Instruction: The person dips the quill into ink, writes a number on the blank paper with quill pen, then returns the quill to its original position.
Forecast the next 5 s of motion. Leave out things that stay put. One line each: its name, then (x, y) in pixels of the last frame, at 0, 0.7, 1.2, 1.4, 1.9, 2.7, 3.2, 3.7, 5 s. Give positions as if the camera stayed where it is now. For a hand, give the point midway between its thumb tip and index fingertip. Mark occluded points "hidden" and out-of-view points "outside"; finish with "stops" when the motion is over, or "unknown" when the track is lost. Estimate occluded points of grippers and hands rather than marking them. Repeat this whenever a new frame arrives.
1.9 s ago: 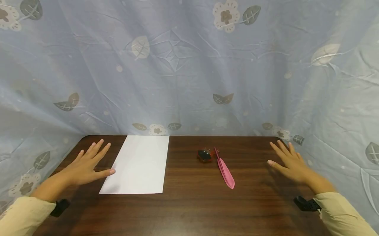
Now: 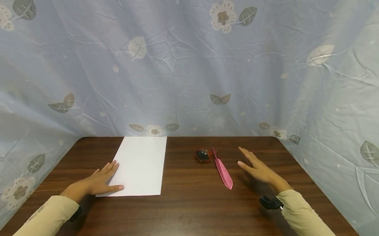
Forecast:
pink feather quill pen: (223, 170) (223, 170) (223, 170) (223, 170) (223, 170) (222, 170) (221, 171) (219, 170) (232, 144)
right hand: (238, 155) (226, 151) (219, 151) (218, 151) (216, 153) (215, 156) (215, 157) (215, 156) (219, 143)

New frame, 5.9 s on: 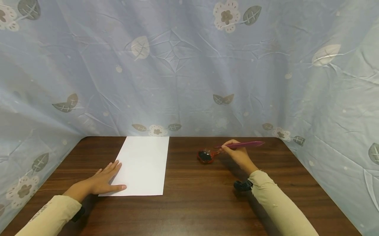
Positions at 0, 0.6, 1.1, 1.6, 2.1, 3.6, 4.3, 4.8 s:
pink feather quill pen: (239, 145) (238, 146) (232, 144) (226, 143) (223, 142) (220, 142) stops
right hand: (222, 146) (217, 146) (213, 149) (210, 152) stops

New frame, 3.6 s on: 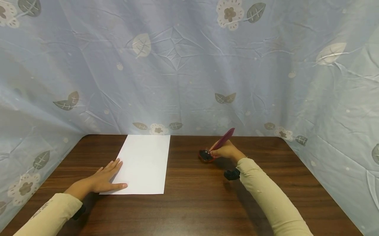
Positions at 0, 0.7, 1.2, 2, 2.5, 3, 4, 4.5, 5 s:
pink feather quill pen: (221, 142) (221, 141) (220, 141) (221, 140) (219, 133) (213, 132) (193, 139) (185, 145) (178, 148)
right hand: (210, 152) (210, 152) (210, 152) (210, 151) (208, 143) (199, 139) (178, 141) (170, 147) (164, 151)

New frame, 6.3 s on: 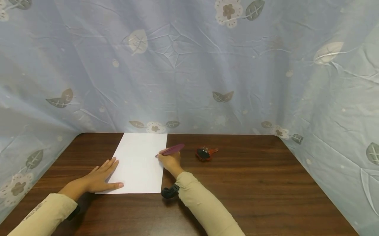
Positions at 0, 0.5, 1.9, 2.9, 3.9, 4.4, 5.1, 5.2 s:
pink feather quill pen: (171, 151) (170, 151) (166, 153) (160, 157) (162, 162) (164, 164) (171, 162) (172, 161)
right hand: (159, 154) (159, 155) (154, 157) (148, 163) (149, 169) (151, 172) (157, 172) (158, 172)

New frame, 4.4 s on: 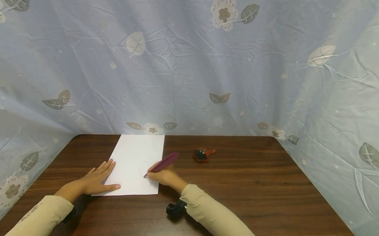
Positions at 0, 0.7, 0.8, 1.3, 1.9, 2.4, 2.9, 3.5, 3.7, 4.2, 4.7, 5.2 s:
pink feather quill pen: (162, 165) (168, 163) (169, 162) (174, 159) (173, 157) (169, 158) (164, 159) (158, 162) (158, 163) (159, 162) (167, 153) (180, 146)
right hand: (148, 174) (155, 174) (155, 173) (159, 169) (160, 165) (156, 164) (151, 165) (146, 170) (145, 171) (146, 168) (152, 158) (164, 150)

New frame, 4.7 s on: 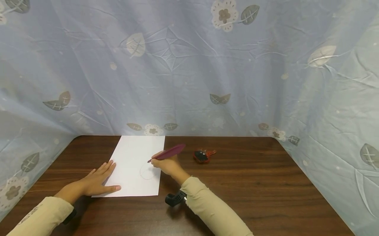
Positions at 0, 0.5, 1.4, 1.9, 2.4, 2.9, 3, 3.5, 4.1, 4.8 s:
pink feather quill pen: (167, 153) (180, 147) (210, 143) (224, 143) (228, 151) (223, 161) (219, 162) (221, 159) (222, 160) (222, 170)
right hand: (152, 159) (164, 151) (192, 143) (209, 142) (216, 143) (219, 144) (219, 143) (218, 139) (219, 143) (214, 154)

